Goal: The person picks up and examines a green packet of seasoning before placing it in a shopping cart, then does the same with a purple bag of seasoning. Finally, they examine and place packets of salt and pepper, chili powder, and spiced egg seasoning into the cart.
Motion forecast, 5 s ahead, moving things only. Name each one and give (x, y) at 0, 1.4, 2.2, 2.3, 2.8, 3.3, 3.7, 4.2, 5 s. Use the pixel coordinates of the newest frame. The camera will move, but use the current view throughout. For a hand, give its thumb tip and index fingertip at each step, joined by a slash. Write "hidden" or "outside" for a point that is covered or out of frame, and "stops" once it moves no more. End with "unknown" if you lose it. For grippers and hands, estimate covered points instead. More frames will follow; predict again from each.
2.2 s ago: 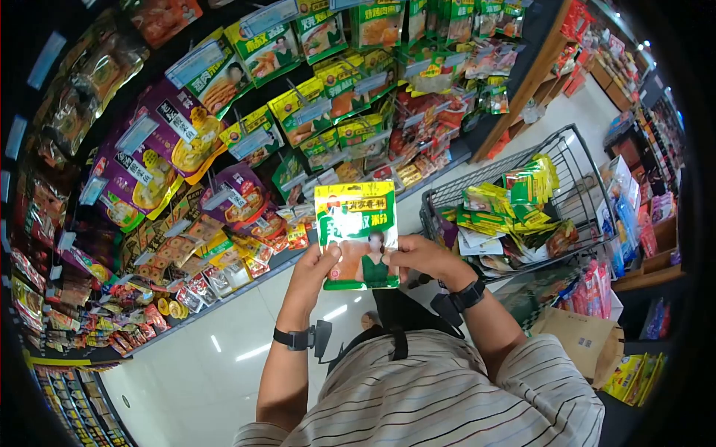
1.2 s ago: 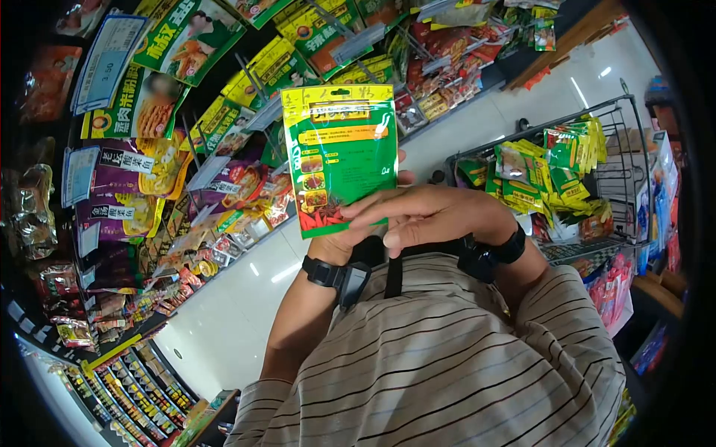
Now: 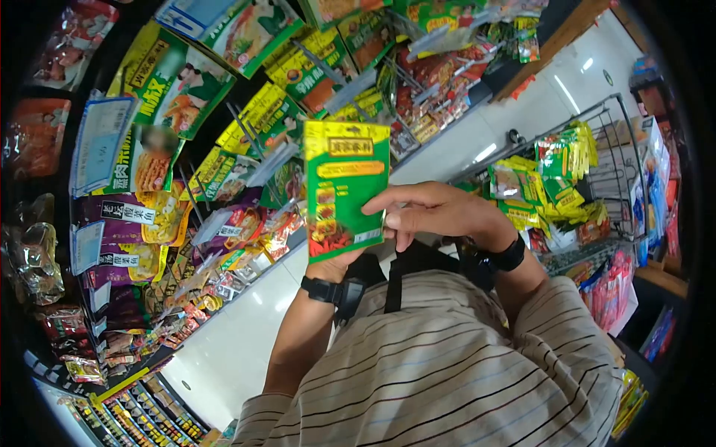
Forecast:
green and yellow chili powder packet: (346, 190) (348, 134) (337, 99) (335, 93) (324, 75) stops
left hand: (333, 188)/(371, 180) (334, 149)/(334, 138) (321, 129)/(317, 125) (319, 137)/(313, 131) (332, 195)/(330, 190) (381, 266)/(379, 252) (387, 305)/(388, 296) (471, 296)/(465, 288) (510, 282)/(500, 279)
right hand: (392, 220)/(372, 215) (371, 91)/(360, 88) (354, 58)/(356, 53) (348, 53)/(355, 46) (339, 56)/(342, 51) (420, 213)/(413, 212) (483, 281)/(477, 278) (570, 243)/(565, 235) (574, 199)/(571, 199)

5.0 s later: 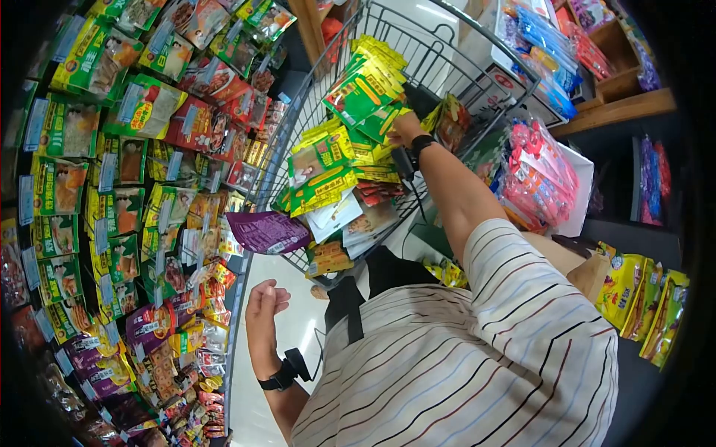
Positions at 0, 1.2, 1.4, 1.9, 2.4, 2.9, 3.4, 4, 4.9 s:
green and yellow spiced egg seasoning packet: (380, 123) (218, 304) (215, 341) (200, 389) (203, 400) (204, 407) (200, 404) (203, 399) (208, 410)
left hand: (269, 287)/(275, 283) (231, 293)/(232, 272) (206, 354)/(211, 336) (197, 399)/(198, 384) (207, 414)/(205, 398) (213, 419)/(210, 405) (207, 414)/(204, 402) (211, 408)/(210, 393) (217, 413)/(218, 399)
right hand: (391, 121)/(392, 122) (206, 356)/(187, 314) (205, 325)/(200, 291) (216, 394)/(214, 382) (215, 401)/(214, 390) (215, 409)/(213, 398) (217, 413)/(210, 398) (218, 409)/(208, 394) (223, 431)/(210, 413)

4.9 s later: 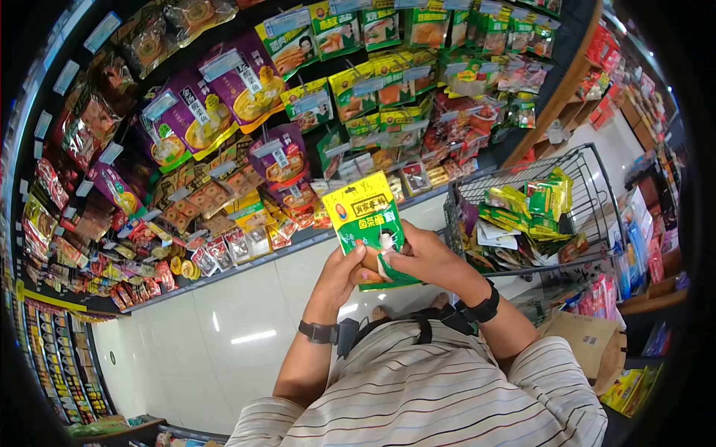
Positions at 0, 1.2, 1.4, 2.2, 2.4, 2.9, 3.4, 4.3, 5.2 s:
green and yellow spiced egg seasoning packet: (373, 231) (347, 261) (363, 250) (402, 215) (406, 210) (409, 203) (419, 206) (381, 186) (334, 173)
left hand: (363, 248)/(373, 241) (335, 270)/(341, 264) (349, 262)/(355, 258) (393, 232)/(395, 229) (399, 224)/(399, 221) (403, 212)/(406, 211) (415, 214)/(415, 215) (373, 197)/(377, 197) (330, 188)/(341, 187)
right hand: (388, 258)/(385, 233) (359, 274)/(348, 255) (375, 261)/(367, 243) (413, 221)/(406, 213) (416, 214)/(409, 209) (422, 212)/(415, 209) (431, 215)/(424, 211) (398, 201)/(391, 193) (353, 195)/(347, 184)

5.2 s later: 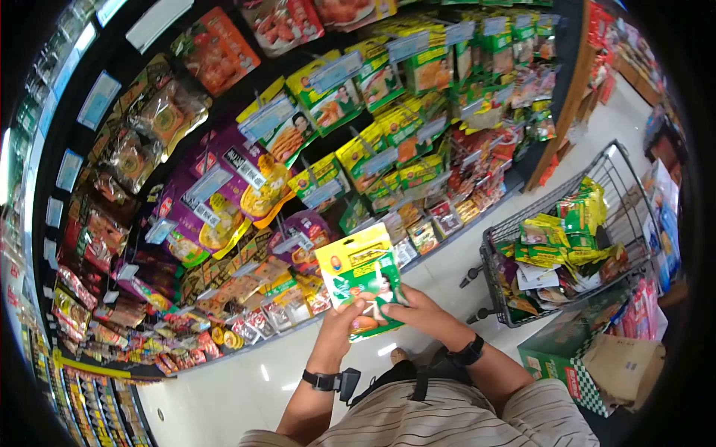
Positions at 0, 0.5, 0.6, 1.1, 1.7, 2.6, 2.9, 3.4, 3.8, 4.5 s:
green and yellow spiced egg seasoning packet: (362, 282) (402, 202) (428, 173) (500, 111) (420, 170) (302, 214) (312, 218) (384, 248) (394, 292) (409, 364)
left hand: (361, 301)/(371, 293) (335, 302)/(349, 295) (337, 302)/(350, 296) (383, 281)/(392, 277) (394, 265)/(399, 260) (311, 268)/(314, 248) (320, 271)/(320, 249) (383, 287)/(386, 274) (395, 323)/(394, 313) (404, 384)/(402, 371)
right hand: (386, 307)/(378, 290) (419, 229)/(411, 214) (440, 200)/(433, 187) (508, 126)/(498, 121) (446, 180)/(431, 177) (346, 242)/(336, 228) (350, 253)/(339, 228) (412, 268)/(400, 265) (418, 308)/(406, 304) (425, 379)/(418, 374)

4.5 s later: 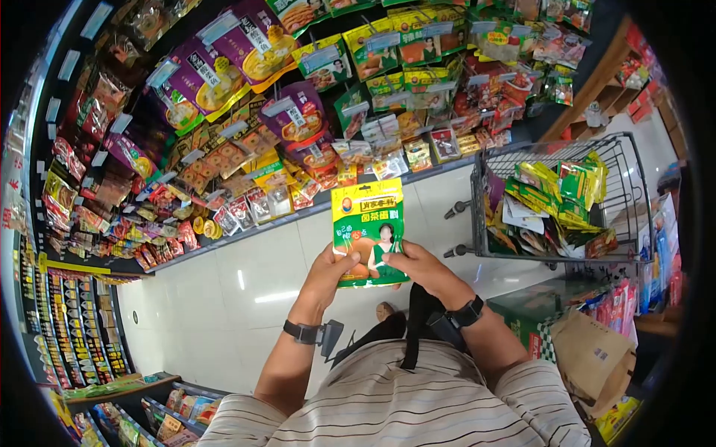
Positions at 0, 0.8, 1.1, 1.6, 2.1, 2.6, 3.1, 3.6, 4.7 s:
green and yellow spiced egg seasoning packet: (370, 232) (414, 275) (440, 282) (458, 282) (465, 279) (455, 268) (440, 225) (415, 181) (412, 165)
left hand: (360, 252)/(362, 241) (406, 294)/(407, 284) (436, 298)/(435, 291) (453, 294)/(454, 291) (460, 292)/(460, 289) (449, 280)/(449, 277) (433, 237)/(436, 234) (379, 159)/(379, 159) (349, 120)/(347, 122)
right hand: (385, 254)/(378, 251) (426, 294)/(419, 290) (450, 299)/(441, 298) (466, 296)/(458, 298) (473, 292)/(464, 293) (467, 281)/(458, 282) (458, 232)/(451, 230) (429, 188)/(424, 189) (424, 170)/(420, 176)

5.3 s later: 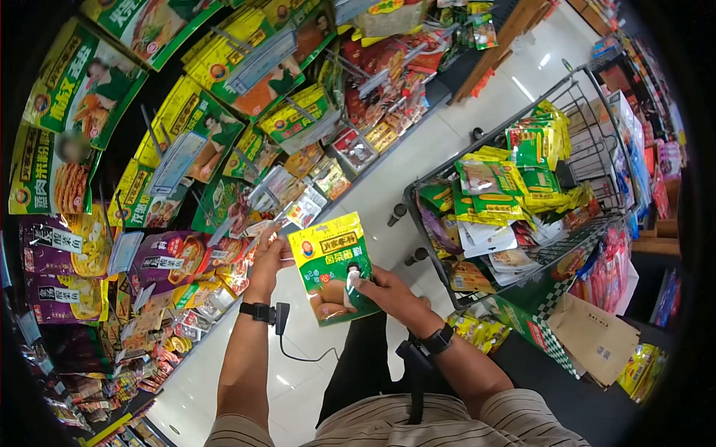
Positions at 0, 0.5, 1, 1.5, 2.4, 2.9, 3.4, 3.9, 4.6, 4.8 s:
green and yellow spiced egg seasoning packet: (335, 269) (381, 269) (458, 261) (444, 267) (343, 280) (280, 233) (231, 187) (223, 218) (217, 238) (216, 235)
left hand: (280, 238)/(277, 226) (357, 223)/(371, 222) (385, 241)/(387, 236) (391, 273)/(405, 266) (337, 309)/(347, 292) (288, 300)/(298, 293) (258, 297)/(272, 294) (204, 253)/(215, 232) (204, 257)/(213, 240) (210, 256)/(218, 242)
right hand: (356, 281)/(350, 277) (405, 282)/(393, 274) (483, 275)/(466, 267) (471, 276)/(458, 273) (374, 291)/(364, 283) (306, 244)/(300, 236) (250, 195)/(248, 192) (249, 226)/(252, 222) (247, 227)/(247, 207) (217, 177)/(222, 135)

